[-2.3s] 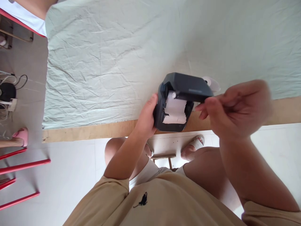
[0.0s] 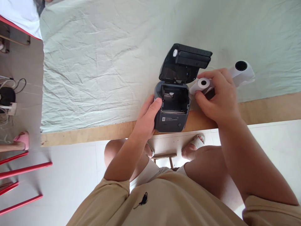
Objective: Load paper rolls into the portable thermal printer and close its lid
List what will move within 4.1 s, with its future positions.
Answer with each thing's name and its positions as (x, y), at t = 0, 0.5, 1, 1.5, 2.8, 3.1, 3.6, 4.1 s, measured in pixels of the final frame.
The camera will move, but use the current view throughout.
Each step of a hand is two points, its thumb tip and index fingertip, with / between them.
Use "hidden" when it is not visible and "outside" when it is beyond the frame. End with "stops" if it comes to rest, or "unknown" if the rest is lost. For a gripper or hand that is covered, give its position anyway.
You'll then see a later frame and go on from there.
paper roll with narrow core: (200, 85) (189, 96) (179, 100) (175, 107) (169, 120) (173, 107) (179, 113) (208, 82)
left hand: (161, 93)/(167, 98) (166, 95)/(169, 97) (168, 95)/(170, 97) (175, 112)/(163, 86) (155, 87)/(163, 101) (162, 92)/(167, 99) (171, 99)/(172, 100) (162, 94)/(166, 97)
right hand: (196, 94)/(193, 79) (190, 101)/(193, 90) (186, 98)/(179, 104) (193, 95)/(201, 72) (174, 120)/(175, 85) (198, 95)/(207, 87) (180, 112)/(171, 101) (190, 90)/(197, 82)

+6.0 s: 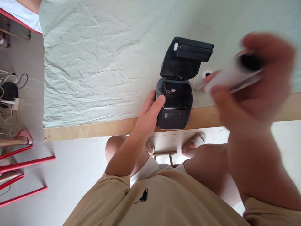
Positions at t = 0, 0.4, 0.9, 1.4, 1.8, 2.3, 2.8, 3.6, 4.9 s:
paper roll with wide black core: (234, 74) (178, 92) (175, 102) (175, 115) (176, 114) (170, 113) (179, 105) (283, 58) (248, 65)
left hand: (165, 89)/(168, 92) (170, 94)/(168, 92) (179, 106)/(164, 82) (174, 107)/(165, 87) (168, 92)/(167, 86) (152, 84)/(158, 98) (168, 92)/(172, 93) (165, 88)/(168, 92) (165, 89)/(168, 93)
right hand: (197, 97)/(210, 59) (186, 94)/(181, 97) (197, 91)/(197, 83) (182, 101)/(202, 106) (180, 102)/(203, 108) (179, 108)/(199, 103) (186, 96)/(181, 98) (280, 55)/(265, 52) (199, 87)/(204, 68)

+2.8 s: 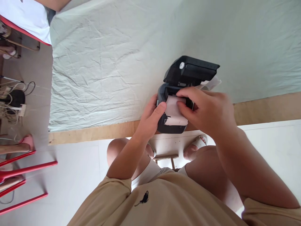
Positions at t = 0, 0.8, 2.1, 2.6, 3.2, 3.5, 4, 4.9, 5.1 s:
paper roll with wide black core: (176, 108) (271, 63) (235, 71) stops
paper roll with narrow core: (206, 85) (206, 85) (201, 83) (180, 96) (173, 105) (174, 107) (172, 116) (171, 110) (173, 100)
left hand: (166, 96)/(170, 97) (163, 92)/(166, 96) (163, 94)/(166, 97) (168, 97)/(167, 93) (174, 108)/(161, 86) (176, 112)/(160, 86) (169, 100)/(165, 94) (152, 87)/(160, 98) (155, 88)/(165, 98)
right hand: (183, 100)/(178, 101) (269, 60)/(256, 57) (196, 91)/(199, 73) (182, 98)/(178, 98) (183, 107)/(182, 109) (208, 94)/(211, 69) (176, 106)/(176, 85) (182, 100)/(184, 95) (193, 86)/(197, 88)

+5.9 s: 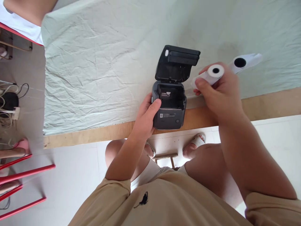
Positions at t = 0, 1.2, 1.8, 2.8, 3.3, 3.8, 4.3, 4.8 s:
paper roll with wide black core: (239, 64) (225, 70) (242, 64) (172, 104) (171, 115) (168, 114) (172, 102) (181, 108)
paper roll with narrow core: (210, 76) (196, 78) stops
left hand: (163, 92)/(163, 93) (163, 93)/(163, 92) (164, 93)/(163, 92) (172, 108)/(160, 87) (167, 101)/(163, 92) (145, 89)/(154, 102) (156, 90)/(163, 95) (161, 93)/(162, 94)
right hand: (193, 79)/(199, 76) (215, 79)/(222, 58) (220, 73)/(252, 40) (192, 90)/(196, 63) (174, 104)/(196, 104) (175, 113)/(193, 104) (193, 87)/(204, 94) (188, 108)/(178, 96)

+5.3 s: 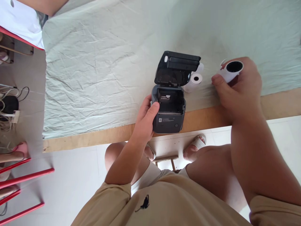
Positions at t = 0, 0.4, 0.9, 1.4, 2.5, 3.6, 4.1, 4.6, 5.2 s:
paper roll with wide black core: (203, 88) (218, 73) stops
paper roll with narrow core: (194, 82) (194, 82) (191, 87) (195, 88) (172, 96) (171, 109) (169, 121) (168, 119) (171, 106)
left hand: (159, 96)/(159, 96) (158, 96)/(159, 96) (158, 97)/(159, 97) (159, 96)/(159, 95) (159, 97)/(160, 94) (172, 116)/(156, 88) (163, 103)/(162, 95) (147, 92)/(160, 100) (161, 97)/(165, 98)

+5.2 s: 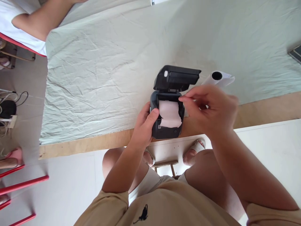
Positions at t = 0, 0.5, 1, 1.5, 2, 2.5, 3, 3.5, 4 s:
paper roll with wide black core: (214, 79) (214, 79) (214, 79) (213, 81) (213, 79) (214, 82) (220, 79) (170, 104) (167, 114)
paper roll with narrow core: (169, 112) (189, 100) (186, 94) stops
left hand: (159, 103)/(164, 104) (157, 101)/(162, 105) (157, 101)/(160, 104) (157, 101)/(160, 105) (156, 102)/(160, 105) (157, 102)/(160, 105) (157, 102)/(161, 104) (158, 102)/(163, 105) (167, 116)/(156, 96)
right hand: (183, 97)/(180, 101) (188, 100)/(178, 89) (183, 101)/(184, 86) (208, 89)/(207, 73) (211, 91)/(213, 69) (208, 89)/(211, 69) (210, 87)/(223, 61) (180, 105)/(170, 107) (186, 104)/(182, 104)

